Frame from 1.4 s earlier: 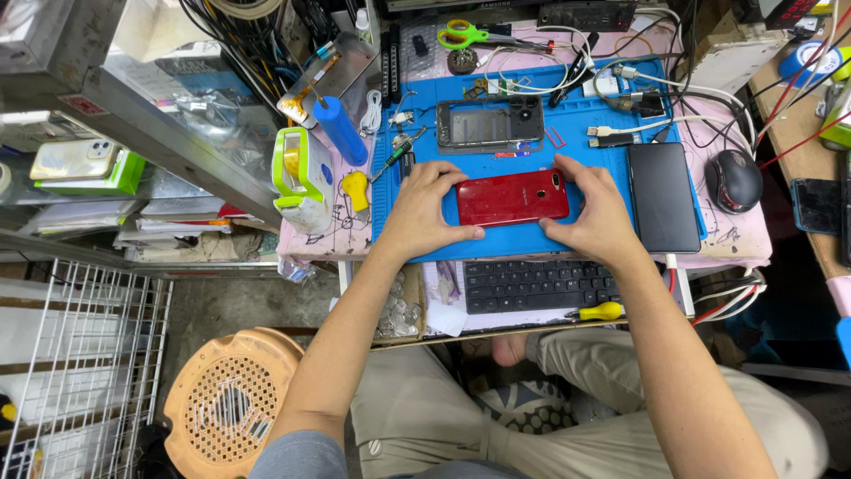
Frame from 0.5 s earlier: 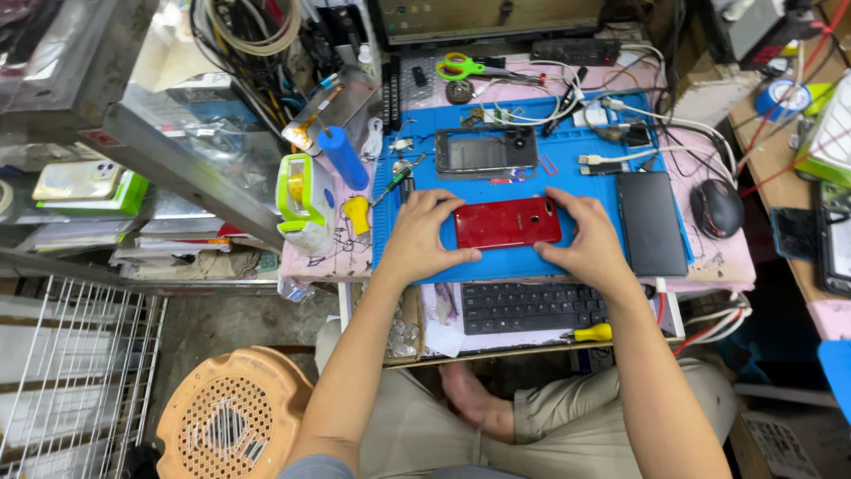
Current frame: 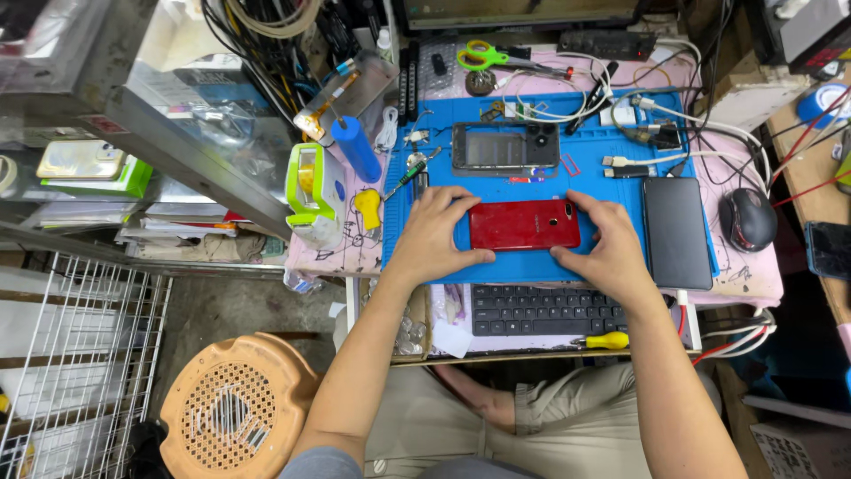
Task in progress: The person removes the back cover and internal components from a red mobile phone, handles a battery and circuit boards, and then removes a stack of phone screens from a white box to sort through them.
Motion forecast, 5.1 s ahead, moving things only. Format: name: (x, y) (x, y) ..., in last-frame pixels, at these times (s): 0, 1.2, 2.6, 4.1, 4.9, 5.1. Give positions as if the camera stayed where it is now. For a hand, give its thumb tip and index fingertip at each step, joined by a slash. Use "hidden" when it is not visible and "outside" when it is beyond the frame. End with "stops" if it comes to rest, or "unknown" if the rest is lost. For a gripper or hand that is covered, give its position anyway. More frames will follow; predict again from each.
red phone back cover with grey inside: (524, 225) (516, 231) (527, 224) (469, 244) (509, 230) (506, 235)
left hand: (491, 262)/(477, 201) (486, 259)/(472, 200) (489, 228)/(479, 207) (459, 271)/(443, 222) (487, 264)/(481, 208) (486, 268)/(482, 213)
right hand: (555, 254)/(569, 193) (550, 258)/(563, 198) (563, 251)/(574, 201) (512, 263)/(521, 196) (537, 265)/(558, 204) (535, 271)/(555, 207)

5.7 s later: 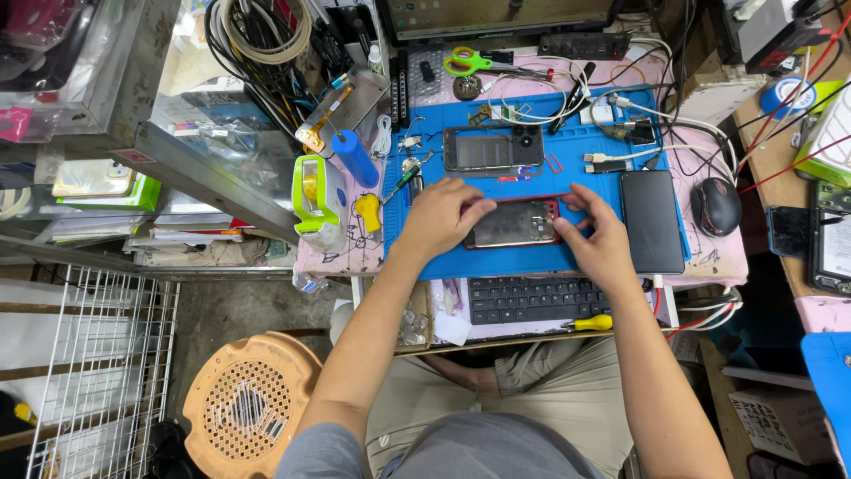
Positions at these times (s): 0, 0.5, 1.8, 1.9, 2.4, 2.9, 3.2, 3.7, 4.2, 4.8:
red phone back cover with grey inside: (512, 198) (510, 182) (493, 148) (493, 149) (479, 160) stops
red phone midframe with metal plate: (513, 224) (512, 230) (512, 236) (512, 237) (513, 237) (521, 227) (517, 202) (513, 209) (521, 206) (522, 215)
left hand: (491, 211)/(479, 200) (479, 203)/(468, 193) (461, 155)/(449, 124) (464, 160)/(455, 131) (466, 172)/(457, 146) (502, 221)/(496, 217) (494, 218)/(496, 206) (490, 219)/(498, 210) (514, 234)/(510, 216) (507, 227)/(520, 223)
right hand: (556, 224)/(573, 184) (556, 226)/(569, 186) (532, 264)/(540, 195) (534, 264)/(542, 196) (534, 265)/(549, 196) (544, 248)/(570, 186) (563, 223)/(558, 204) (535, 237)/(533, 223) (539, 234)/(544, 207) (543, 256)/(543, 208)

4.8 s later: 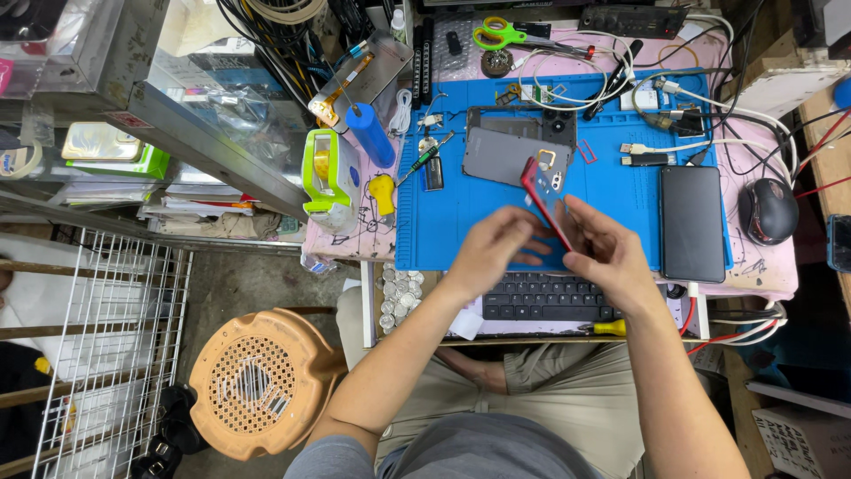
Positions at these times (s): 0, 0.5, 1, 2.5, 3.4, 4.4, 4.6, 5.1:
red phone midframe with metal plate: (547, 209) (535, 248) (546, 199) (557, 188) (582, 202) (572, 235) (573, 234) (553, 250)
phone body with screen and circuit boards: hidden hidden hidden (536, 192) (551, 207) (556, 217) (556, 216) (543, 227)
left hand: (530, 222)/(544, 218) (509, 200)/(551, 205) (532, 225)/(532, 174) (569, 230)/(526, 145) (557, 258)/(548, 179) (526, 255)/(546, 204) (525, 254)/(548, 203) (506, 256)/(545, 213)
right hand: (567, 255)/(570, 202) (570, 274)/(547, 208) (547, 261)/(557, 221) (563, 255)/(560, 223) (571, 224)/(567, 186) (605, 217)/(595, 192) (610, 221)/(601, 187) (589, 222)/(584, 202)

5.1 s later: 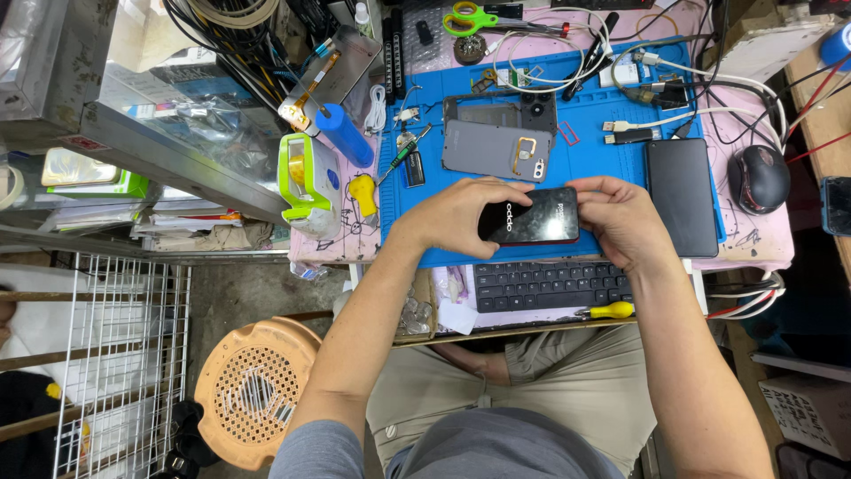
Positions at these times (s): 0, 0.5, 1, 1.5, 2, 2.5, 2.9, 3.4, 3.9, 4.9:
red phone midframe with metal plate: (532, 243) (520, 233) (520, 233) (520, 233) (514, 190) (514, 130) stops
phone body with screen and circuit boards: (529, 217) (527, 212) (527, 179) (540, 181) (541, 221) (535, 214) (530, 219) (527, 220) (527, 217) (526, 210)
phone battery with white label: hidden hidden hidden (548, 183) (553, 221) (543, 212) (535, 217) stops
left hand: (492, 249)/(528, 203) (493, 240)/(528, 204) (504, 176)/(514, 163) (492, 171)/(495, 140) (475, 187)/(471, 184) (474, 133)/(466, 101) (497, 171)/(484, 92) (497, 168)/(480, 97) (486, 253)/(479, 195) (485, 241)/(477, 185)
right hand: (576, 208)/(570, 187) (579, 198)/(569, 188) (580, 200)/(568, 176) (590, 172)/(587, 162) (598, 201)/(593, 190) (576, 194)/(575, 189) (567, 201)/(575, 186) (564, 208)/(576, 186) (552, 247)/(568, 186) (579, 192)/(576, 171)

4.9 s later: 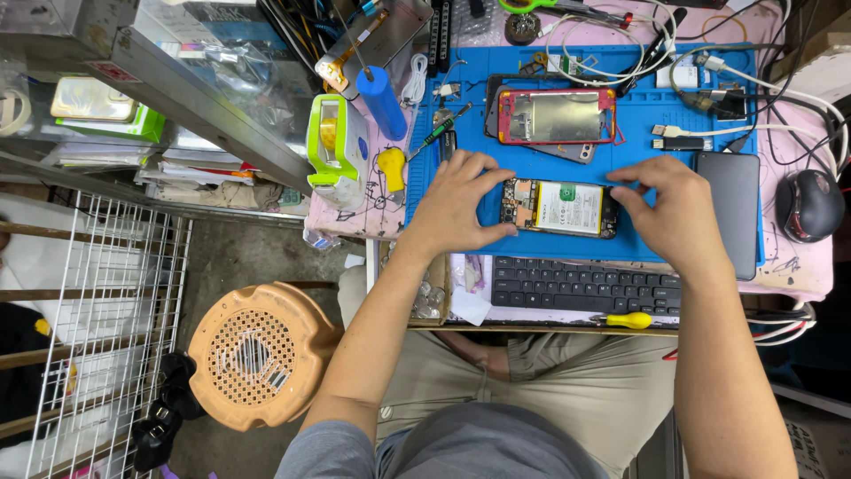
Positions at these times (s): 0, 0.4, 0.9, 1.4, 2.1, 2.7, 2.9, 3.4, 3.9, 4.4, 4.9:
right hand: (616, 195)/(616, 173) (549, 188)/(534, 186) (550, 192)/(535, 189) (540, 197)/(535, 190) (534, 196)/(533, 184) (590, 200)/(589, 189) (584, 211)/(586, 196) (572, 197)/(578, 193) (571, 193)/(570, 183) (566, 185)/(569, 182) (570, 180)/(574, 180)

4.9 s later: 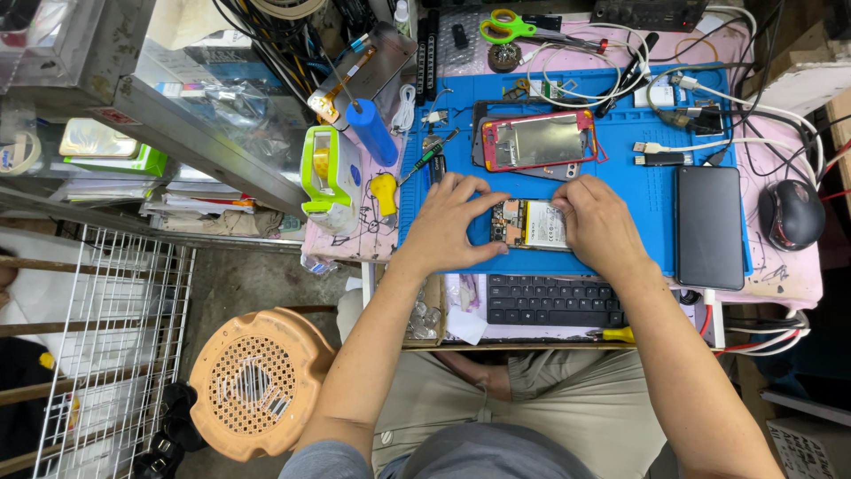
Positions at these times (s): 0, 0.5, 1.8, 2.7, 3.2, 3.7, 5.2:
phone battery with white label: (548, 225) (548, 225) (547, 225) (547, 225) (552, 229) (552, 261) (553, 249)
right hand: (558, 201)/(561, 201) (562, 195)/(563, 194) (551, 206)/(556, 198) (558, 199)/(564, 202) (569, 209)/(572, 209) (575, 278)/(558, 253) (578, 260)/(572, 253)

